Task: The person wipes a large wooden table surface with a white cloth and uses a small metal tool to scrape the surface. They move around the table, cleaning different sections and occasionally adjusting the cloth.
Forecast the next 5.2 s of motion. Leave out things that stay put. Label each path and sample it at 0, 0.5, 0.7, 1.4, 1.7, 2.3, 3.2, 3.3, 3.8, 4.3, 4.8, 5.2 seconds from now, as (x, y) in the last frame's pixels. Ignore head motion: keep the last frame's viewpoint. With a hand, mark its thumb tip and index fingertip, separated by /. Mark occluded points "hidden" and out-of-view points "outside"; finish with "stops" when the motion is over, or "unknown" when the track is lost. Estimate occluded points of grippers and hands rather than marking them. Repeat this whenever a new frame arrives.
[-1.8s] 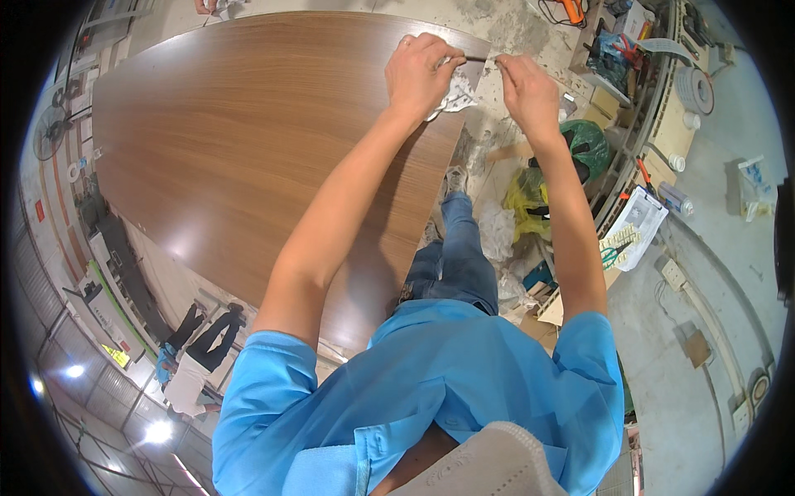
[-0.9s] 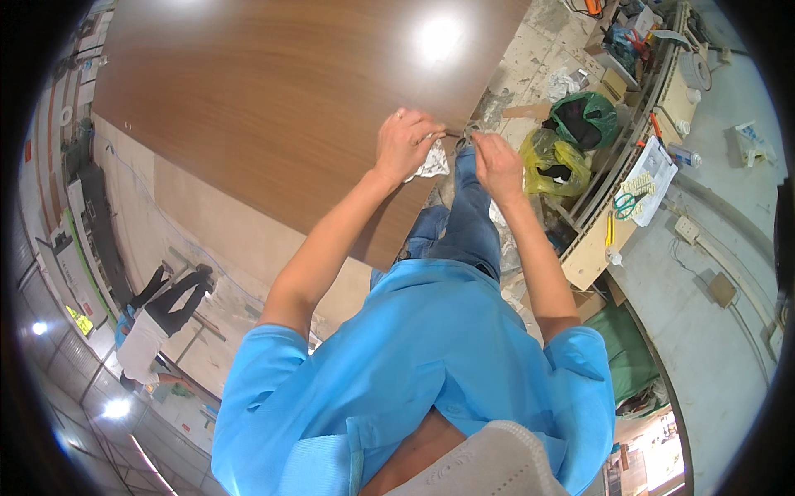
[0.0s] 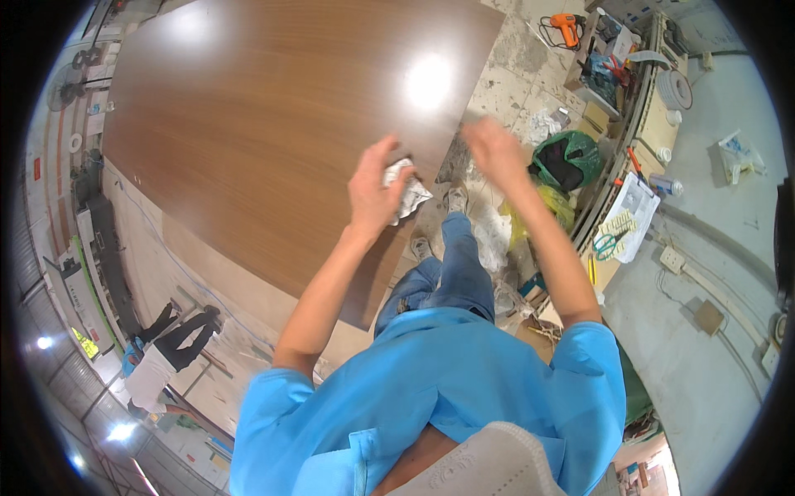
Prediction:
white cloth: (407, 191) (316, 246) (318, 234) (327, 249) (325, 248) (344, 185) (352, 168) (352, 168) (352, 167) (353, 163) (343, 191) (315, 242)
small metal scraper blade: (465, 124) (510, 16) (493, 48) hidden hidden hidden (490, 58) (475, 84) (479, 77) (481, 69) (422, 202) (374, 307)
left hand: (405, 168)/(397, 147) (292, 227)/(285, 223) (295, 213)/(290, 211) (310, 233)/(302, 229) (308, 231)/(301, 229) (324, 166)/(317, 164) (334, 147)/(327, 145) (334, 147)/(328, 145) (334, 146)/(327, 144) (335, 142)/(327, 141) (332, 174)/(322, 162) (301, 232)/(290, 224)
right hand: (468, 138)/(465, 132) (510, 24)/(512, 17) (499, 56)/(496, 48) (388, 318)/(373, 309) (414, 267)/(407, 258) (425, 219)/(416, 208) (496, 68)/(491, 58) (484, 90)/(475, 81) (487, 82)/(481, 72) (489, 75)/(486, 66) (433, 210)/(425, 198) (391, 313)/(376, 304)

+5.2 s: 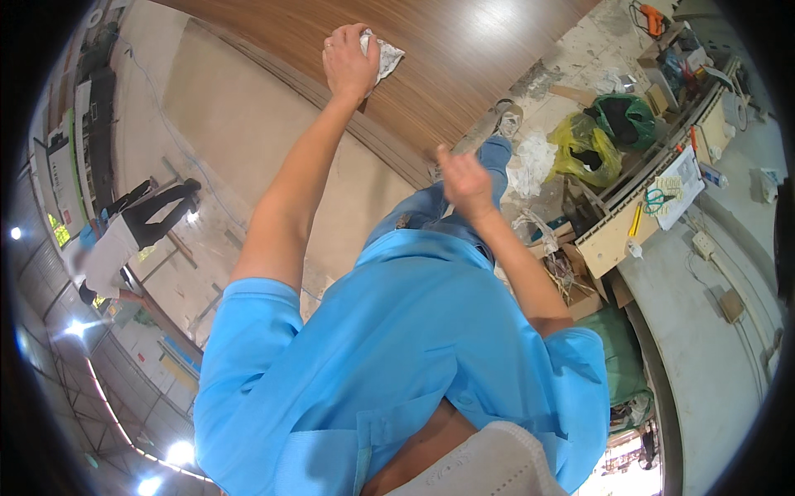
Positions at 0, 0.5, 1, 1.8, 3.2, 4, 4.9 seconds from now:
white cloth: (385, 57) (383, 57) (493, 2) outside (409, 63) (406, 66) outside
small metal scraper blade: (434, 154) (539, 54) outside hidden (429, 163) (427, 158) (608, 134)
left hand: (374, 39)/(364, 27) (372, 38)/(362, 27) outside outside (408, 45)/(403, 22) (404, 48)/(400, 25) unknown
right hand: (451, 169)/(441, 148) (458, 158)/(452, 134) (618, 2)/outside (568, 42)/(561, 30) (442, 173)/(433, 157) (438, 176)/(429, 161) (606, 130)/(604, 132)

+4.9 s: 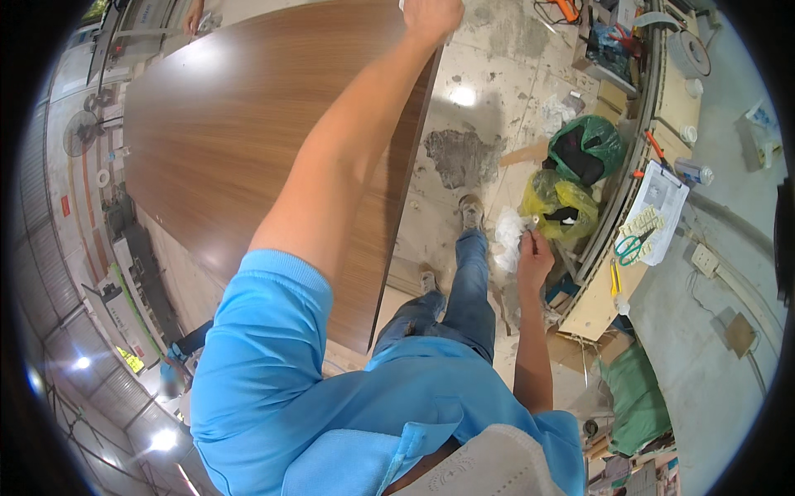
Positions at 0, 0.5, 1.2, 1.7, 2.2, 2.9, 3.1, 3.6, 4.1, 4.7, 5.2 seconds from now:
white cloth: (405, 5) (379, 256) (357, 315) (359, 327) (395, 345) (391, 350) (368, 359) (353, 339) (360, 328) (276, 231) (297, 262)
small metal scraper blade: (532, 234) (504, 216) (468, 306) (453, 310) (402, 324) (391, 331) (382, 330) (461, 313) (471, 323) (398, 339) (389, 331)
left hand: outside (395, 262)/(404, 233) (385, 313)/(379, 298) (379, 331)/(382, 319) (390, 326)/(395, 323) (378, 329)/(384, 325) (355, 342)/(362, 336) (380, 340)/(373, 334) (379, 341)/(382, 330) (277, 213)/(273, 203) (310, 257)/(313, 243)
right hand: (527, 233)/(528, 232) (499, 229)/(499, 224) (460, 315)/(464, 308) (440, 321)/(454, 303) (405, 321)/(410, 312) (394, 329)/(395, 324) (393, 334)/(394, 329) (469, 319)/(471, 315) (481, 323)/(481, 319) (388, 341)/(396, 335) (379, 334)/(390, 330)

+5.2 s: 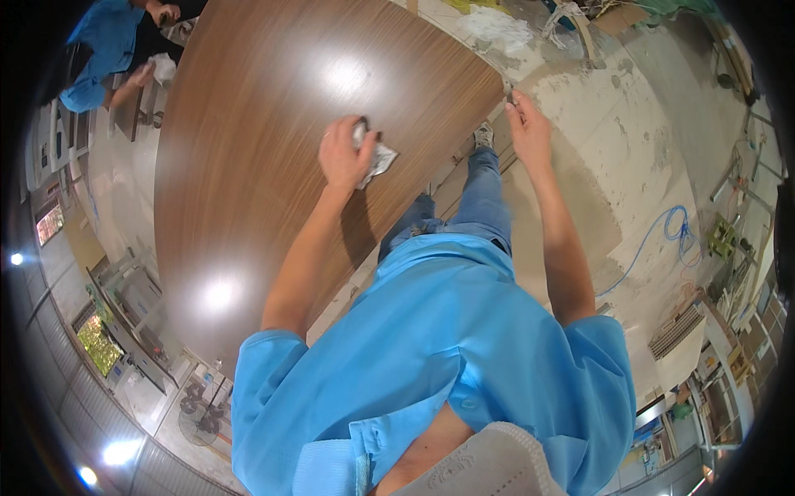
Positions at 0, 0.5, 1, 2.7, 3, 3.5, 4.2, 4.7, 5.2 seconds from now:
white cloth: (374, 155) (472, 112) (456, 131) (283, 195) (276, 194) (275, 201) (292, 188) (283, 215) (283, 219)
small metal scraper blade: (508, 92) (502, 80) (483, 112) hidden (506, 96) (517, 76) (521, 77) (525, 78) (467, 122)
left hand: (374, 132)/(358, 117) (490, 88)/(494, 74) (455, 108)/(472, 101) (267, 182)/(260, 176) (261, 183)/(254, 177) (260, 186)/(252, 183) (295, 198)/(279, 180) (286, 222)/(272, 205) (286, 227)/(272, 210)
right hand: (509, 105)/(510, 94) (513, 92)/(511, 87) (498, 119)/(496, 114) (378, 259)/(368, 244) (502, 110)/(508, 105) (513, 84)/(521, 78) (364, 260)/(360, 250) (519, 89)/(526, 79) (477, 128)/(477, 115)

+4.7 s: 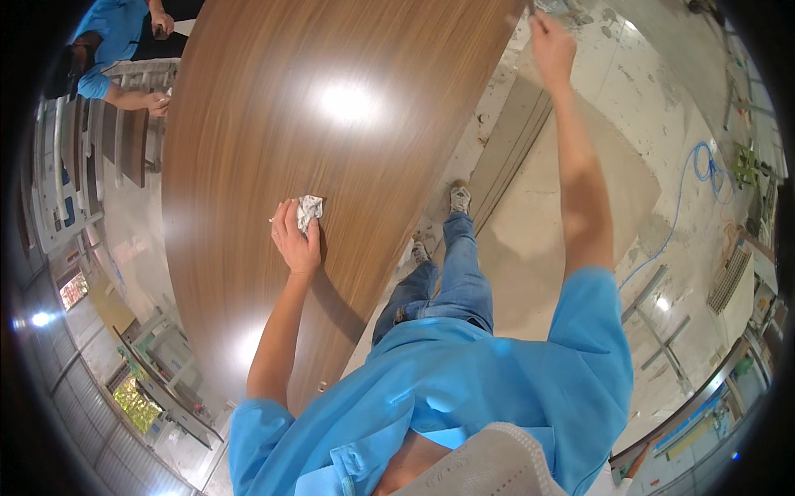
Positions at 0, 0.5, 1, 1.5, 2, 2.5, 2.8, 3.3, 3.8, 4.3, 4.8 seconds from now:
white cloth: (308, 211) (308, 217) (307, 221) (306, 220) (447, 67) (491, 14) (486, 29) (484, 32) (282, 128) (278, 149) (277, 151)
small metal scraper blade: (532, 9) (492, 61) (491, 53) (490, 62) (503, 38) (518, 9) (515, 34) (515, 38) (514, 14) (500, 28) (484, 52)
left hand: (313, 219)/(294, 201) (313, 226)/(294, 207) (312, 229)/(293, 210) (309, 228)/(294, 212) (458, 60)/(438, 27) (501, 8)/(498, 4) (496, 23)/(494, 20) (490, 29)/(495, 22) (275, 116)/(269, 109) (268, 139)/(261, 135) (270, 140)/(261, 137)
right hand: (530, 18)/(533, 11) (504, 63)/(500, 52) (509, 56)/(501, 47) (502, 74)/(493, 64) (520, 47)/(518, 42) (532, 19)/(531, 16) (528, 43)/(524, 37) (524, 49)/(521, 43) (518, 30)/(514, 16) (512, 50)/(501, 32) (511, 55)/(500, 42)

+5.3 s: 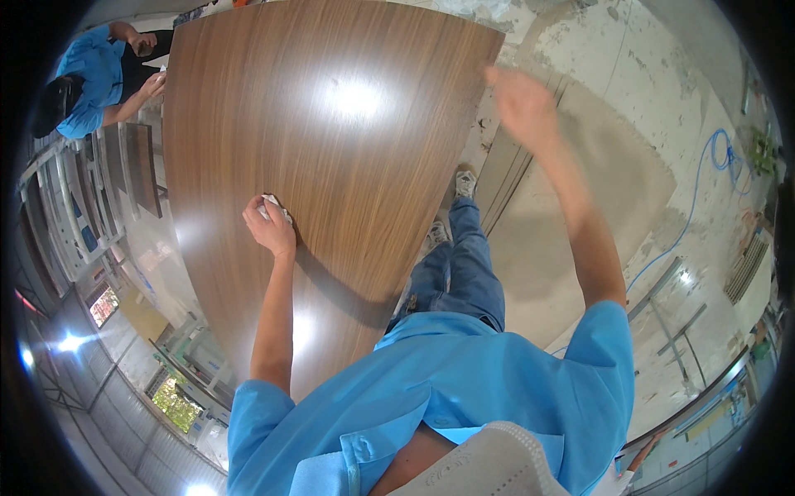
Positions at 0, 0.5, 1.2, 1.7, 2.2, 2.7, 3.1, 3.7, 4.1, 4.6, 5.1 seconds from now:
white cloth: (277, 208) (336, 168) (450, 107) (361, 208) (362, 209) (363, 209) (363, 208) (363, 208) (367, 201) (309, 301) (305, 340)
small metal scraper blade: (489, 95) (516, 95) (499, 62) (493, 22) (477, 61) (480, 53) (467, 72) (481, 47) (445, 147) (407, 252) (420, 232)
left hand: (267, 201)/(260, 198) (334, 160)/(324, 139) (470, 113)/(461, 72) (373, 206)/(363, 176) (374, 207)/(364, 177) (375, 207)/(365, 177) (375, 206)/(365, 176) (375, 204)/(365, 175) (380, 196)/(369, 169) (310, 293)/(292, 280) (307, 337)/(291, 332)
right hand: (499, 94)/(479, 77) (512, 104)/(511, 86) (507, 85)/(507, 69) (508, 49)/(496, 35) (495, 72)/(485, 56) (501, 83)/(484, 63) (491, 91)/(475, 72) (500, 59)/(491, 45) (465, 162)/(448, 149) (428, 261)/(411, 250) (431, 242)/(418, 232)

